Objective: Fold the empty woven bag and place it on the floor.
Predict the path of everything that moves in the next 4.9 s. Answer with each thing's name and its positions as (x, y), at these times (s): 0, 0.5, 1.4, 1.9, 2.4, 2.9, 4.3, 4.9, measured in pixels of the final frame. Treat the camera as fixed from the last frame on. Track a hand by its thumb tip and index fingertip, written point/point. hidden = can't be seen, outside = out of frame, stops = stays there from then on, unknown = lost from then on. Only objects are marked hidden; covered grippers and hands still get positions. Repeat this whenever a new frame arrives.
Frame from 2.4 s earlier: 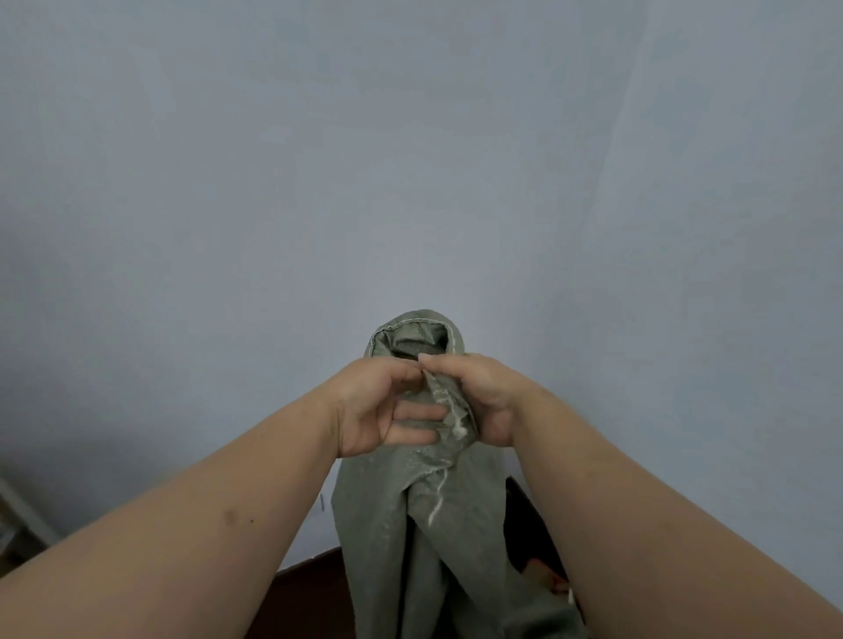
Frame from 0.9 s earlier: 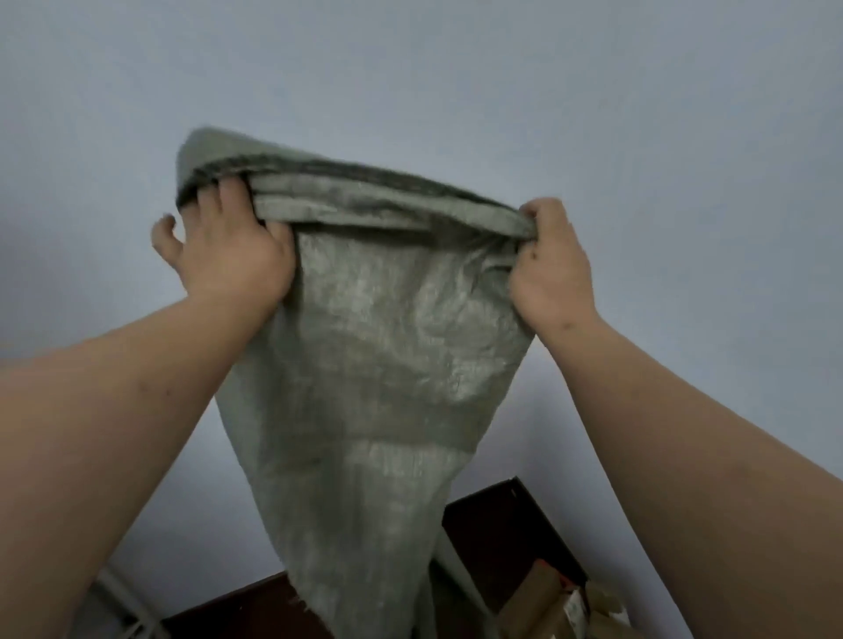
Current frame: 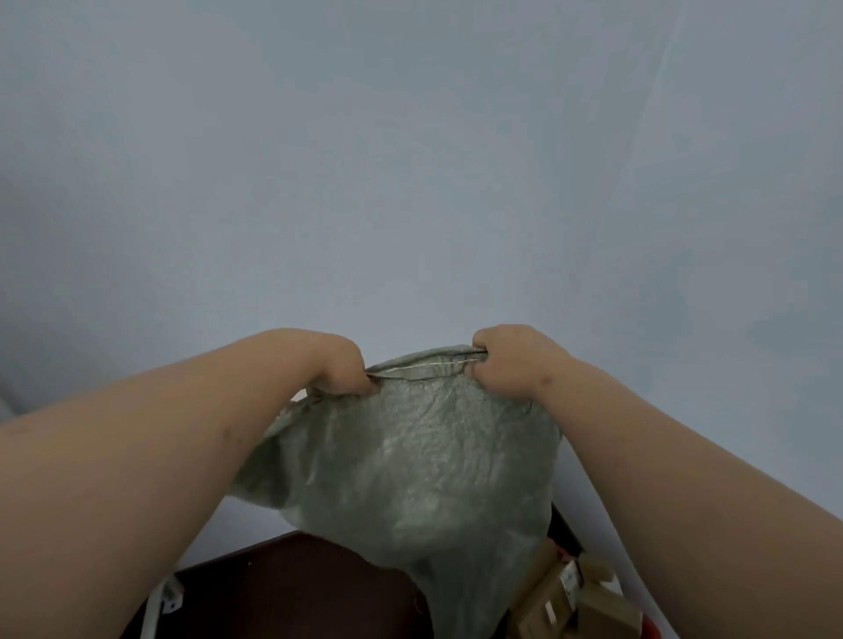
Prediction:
green woven bag: (415, 468) (405, 452) (428, 423) (437, 470) (424, 491) (436, 481) (431, 404) (426, 411)
left hand: (377, 382)/(350, 391) (361, 304)/(393, 296) (372, 311)/(376, 325) (407, 373)/(410, 320) (374, 343)/(372, 358) (393, 372)/(395, 353) (463, 352)/(429, 323) (417, 369)/(418, 312)
right hand: (471, 360)/(481, 363) (407, 303)/(393, 348) (466, 309)/(472, 237) (428, 387)/(423, 375) (403, 432)/(404, 364) (428, 391)/(426, 390) (446, 332)/(435, 342) (434, 333)/(439, 361)

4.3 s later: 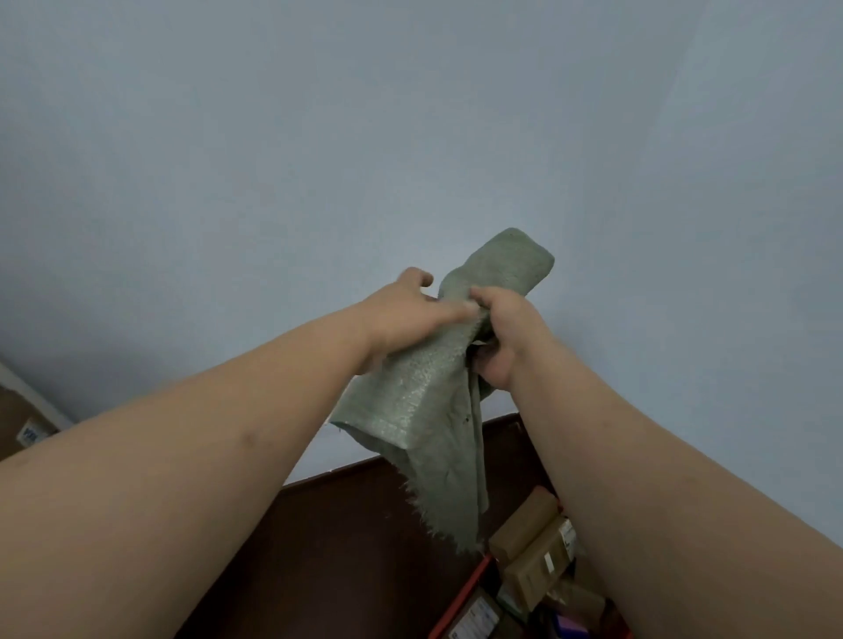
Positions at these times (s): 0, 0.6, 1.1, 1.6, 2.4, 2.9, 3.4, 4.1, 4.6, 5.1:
green woven bag: (441, 369) (435, 375) (433, 335) (453, 367) (436, 385) (420, 401) (428, 376) (393, 353) (344, 302) (364, 369)
left hand: (480, 312)/(441, 278) (426, 330)/(428, 265) (466, 343)/(436, 309) (464, 383)/(462, 311) (470, 375)/(448, 296) (436, 288)/(412, 328) (430, 284)/(393, 291) (364, 273)/(380, 303) (290, 253)/(329, 284) (290, 334)/(324, 357)
right hand: (460, 288)/(446, 300) (446, 290)/(450, 322) (480, 311)/(458, 297) (453, 319)/(456, 333) (449, 302)/(443, 319) (475, 335)/(452, 333) (390, 373)/(436, 324) (419, 320)/(446, 342) (426, 301)/(397, 330) (428, 369)/(418, 359)

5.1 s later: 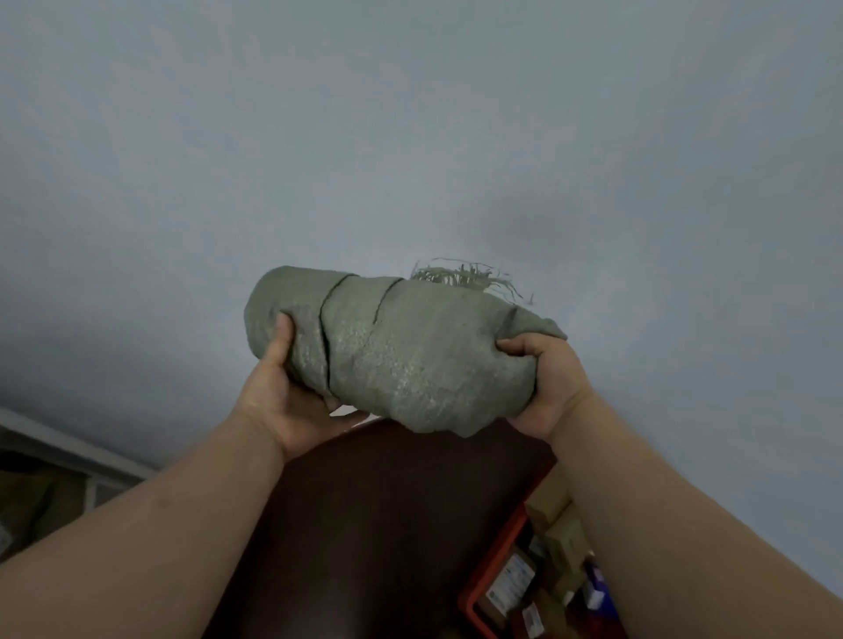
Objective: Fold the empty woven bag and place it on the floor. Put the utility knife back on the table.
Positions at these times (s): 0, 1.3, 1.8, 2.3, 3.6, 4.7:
green woven bag: (402, 349) (394, 445) stops
left hand: (294, 309)/(344, 333) (360, 461)/(360, 451) (355, 448)/(352, 453) (398, 469)/(380, 474) outside outside
right hand: (496, 350)/(479, 336) (434, 422)/(438, 415) (401, 445)/(414, 430) (438, 486)/(444, 480) outside outside

